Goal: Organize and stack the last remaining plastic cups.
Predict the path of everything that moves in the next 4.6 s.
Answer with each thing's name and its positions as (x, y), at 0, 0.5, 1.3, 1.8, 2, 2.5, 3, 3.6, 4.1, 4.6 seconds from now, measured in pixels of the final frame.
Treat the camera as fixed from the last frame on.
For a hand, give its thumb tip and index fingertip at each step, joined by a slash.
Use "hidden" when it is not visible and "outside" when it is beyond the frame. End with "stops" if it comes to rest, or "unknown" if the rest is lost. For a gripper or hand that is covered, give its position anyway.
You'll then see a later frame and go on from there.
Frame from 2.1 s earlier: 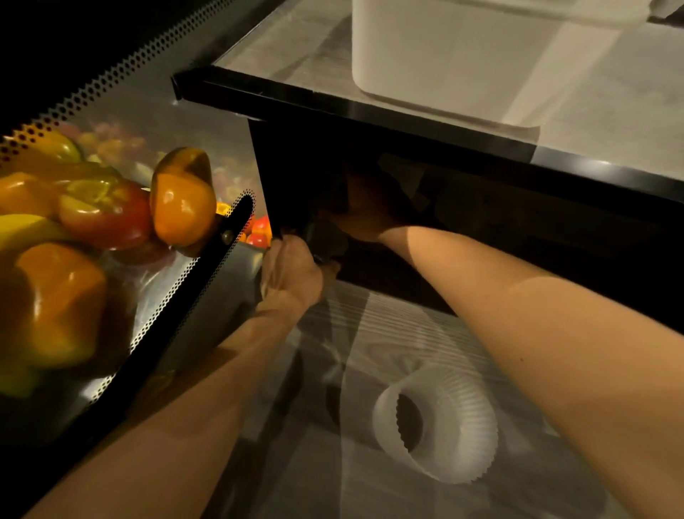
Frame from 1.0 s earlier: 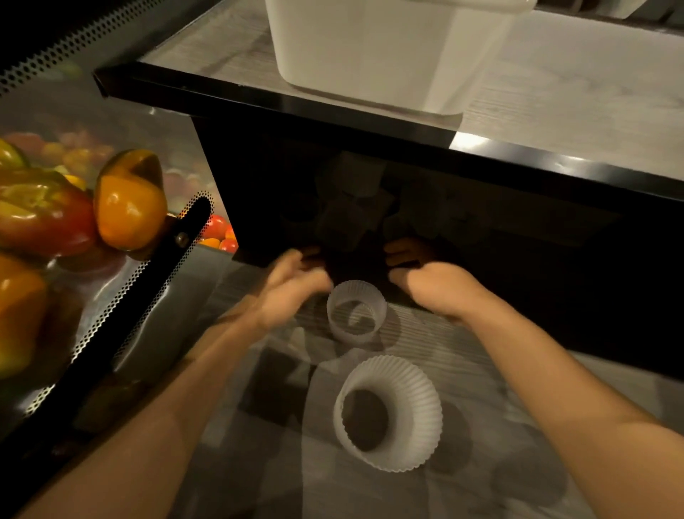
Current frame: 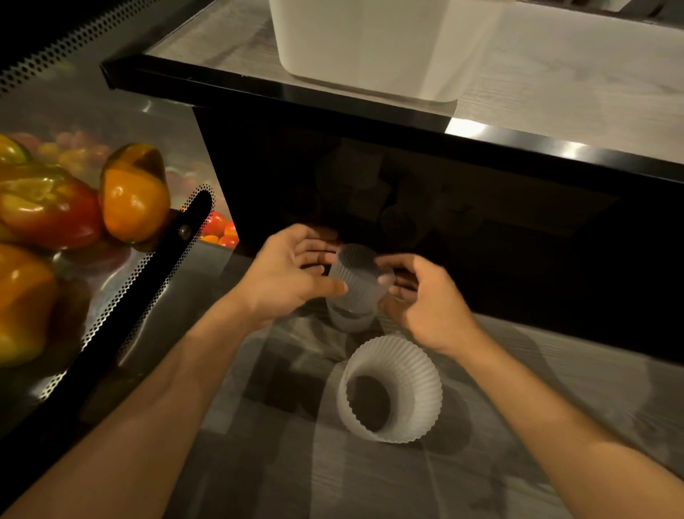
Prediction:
ribbed translucent plastic cup: (356, 278) (359, 301) (359, 301) (359, 301) (359, 301) (359, 301) hidden hidden hidden hidden
ribbed translucent plastic cup: (402, 224) (402, 224) (403, 233) (398, 250) (409, 241) (374, 266) (367, 290) (371, 293) stops
ribbed translucent plastic cup: hidden hidden hidden hidden hidden hidden (338, 178) (338, 178) (339, 170) (336, 161)
ribbed translucent plastic cup: hidden hidden hidden hidden hidden hidden (362, 170) (362, 170) (363, 164) (383, 163)
left hand: (344, 292)/(333, 245) (333, 260)/(344, 242) (390, 227)/(378, 219) (393, 223)/(386, 232) (381, 212)/(379, 216) (362, 232)/(369, 253) (352, 255)/(365, 272) (341, 203)/(328, 168) (334, 190)/(334, 158) (335, 185)/(323, 147)
right hand: (374, 304)/(375, 262) (415, 287)/(412, 280) (411, 254)/(415, 205) (385, 266)/(410, 238) (400, 257)/(424, 242) (373, 291)/(374, 264) (370, 332)/(371, 274) (387, 199)/(390, 186) (354, 171)/(377, 157) (379, 186)/(388, 161)

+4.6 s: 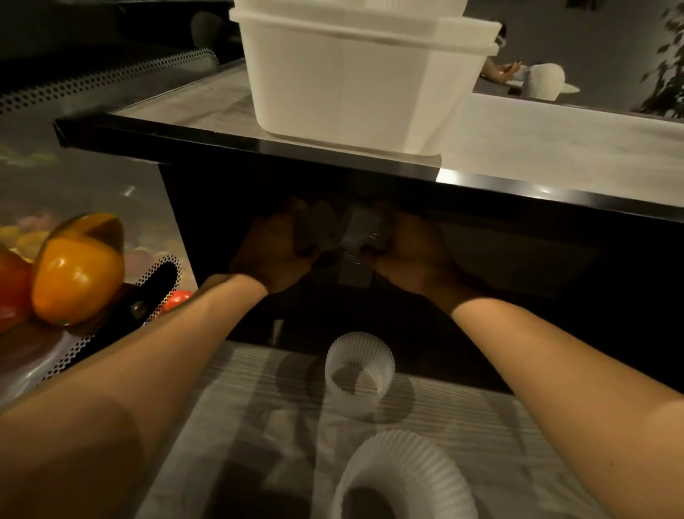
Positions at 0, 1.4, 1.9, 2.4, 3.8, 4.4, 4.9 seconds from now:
ribbed translucent plastic cup: (316, 228) (280, 261) (273, 257) (275, 255) (324, 258) (371, 268) (372, 258)
ribbed translucent plastic cup: (366, 227) (278, 245) (267, 243) (267, 242) (325, 246) hidden hidden
ribbed translucent plastic cup: hidden (324, 258) (324, 258) (330, 239) (332, 225) (374, 253) (379, 246)
ribbed translucent plastic cup: hidden (286, 294) (286, 294) (286, 294) hidden (299, 292) (337, 276)
left hand: (315, 253)/(302, 216) (283, 266)/(261, 249) (284, 263)/(255, 258) (293, 261)/(261, 252) (331, 278)/(307, 243) (320, 307)/(285, 264) (318, 273)/(328, 268)
right hand: (361, 252)/(369, 228) (344, 272)/(358, 238) (359, 257)/(375, 238) (322, 254)/(344, 228) (342, 243)/(341, 217) (373, 265)/(386, 238) (384, 270)/(391, 237)

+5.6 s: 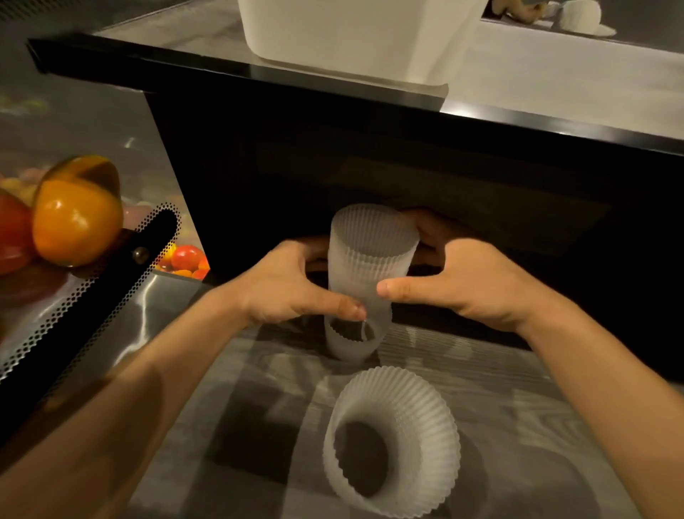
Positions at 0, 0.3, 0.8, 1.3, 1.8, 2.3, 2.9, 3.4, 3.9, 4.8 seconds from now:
ribbed translucent plastic cup: (357, 337) (357, 337) (357, 337) (357, 337) (357, 337) (357, 337) (357, 337) (357, 337) (373, 329) (405, 463)
ribbed translucent plastic cup: (369, 268) (361, 312) hidden hidden hidden hidden hidden hidden hidden hidden
ribbed translucent plastic cup: (372, 251) (364, 305) (364, 305) (364, 305) (364, 305) (364, 305) (364, 305) hidden hidden hidden
ribbed translucent plastic cup: (362, 291) (359, 324) hidden hidden hidden hidden hidden hidden hidden hidden
ribbed translucent plastic cup: hidden (400, 222) (400, 222) (410, 220) (405, 217) (400, 216) (377, 286) (379, 305) (381, 300) hidden
ribbed translucent plastic cup: hidden (477, 235) (477, 235) (475, 226) (457, 220) (419, 198) (382, 266) (384, 287) (385, 284) (471, 413)
left hand: (361, 316)/(360, 251) (358, 356)/(359, 285) (389, 216)/(373, 228) (416, 228)/(405, 226) (398, 220)/(408, 191) (408, 262)/(397, 196) (374, 309)/(363, 255) (380, 334)/(369, 265) (367, 329)/(370, 266) (396, 509)/(400, 313)
right hand: (372, 295)/(403, 280) (369, 352)/(375, 289) (492, 237)/(516, 239) (464, 224)/(483, 214) (456, 236)/(463, 200) (415, 259)/(419, 203) (380, 295)/(399, 256) (380, 322)/(398, 270) (391, 328)/(394, 271) outside/(491, 317)

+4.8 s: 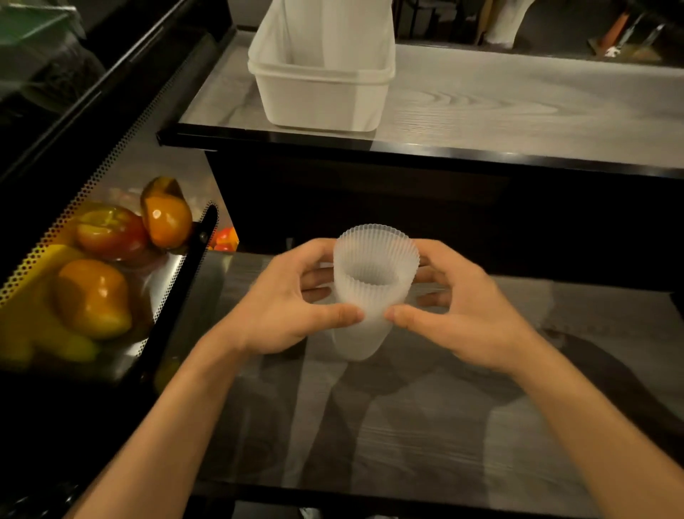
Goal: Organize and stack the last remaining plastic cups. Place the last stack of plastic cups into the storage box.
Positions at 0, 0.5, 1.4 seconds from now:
stack of ribbed translucent plastic cups: (358, 342) (363, 316) outside
ribbed translucent plastic cup: (375, 273) (367, 288) hidden
left hand: (361, 315)/(359, 249) (359, 352)/(351, 288) unknown
right hand: (384, 312)/(389, 246) (366, 348)/(369, 294) outside

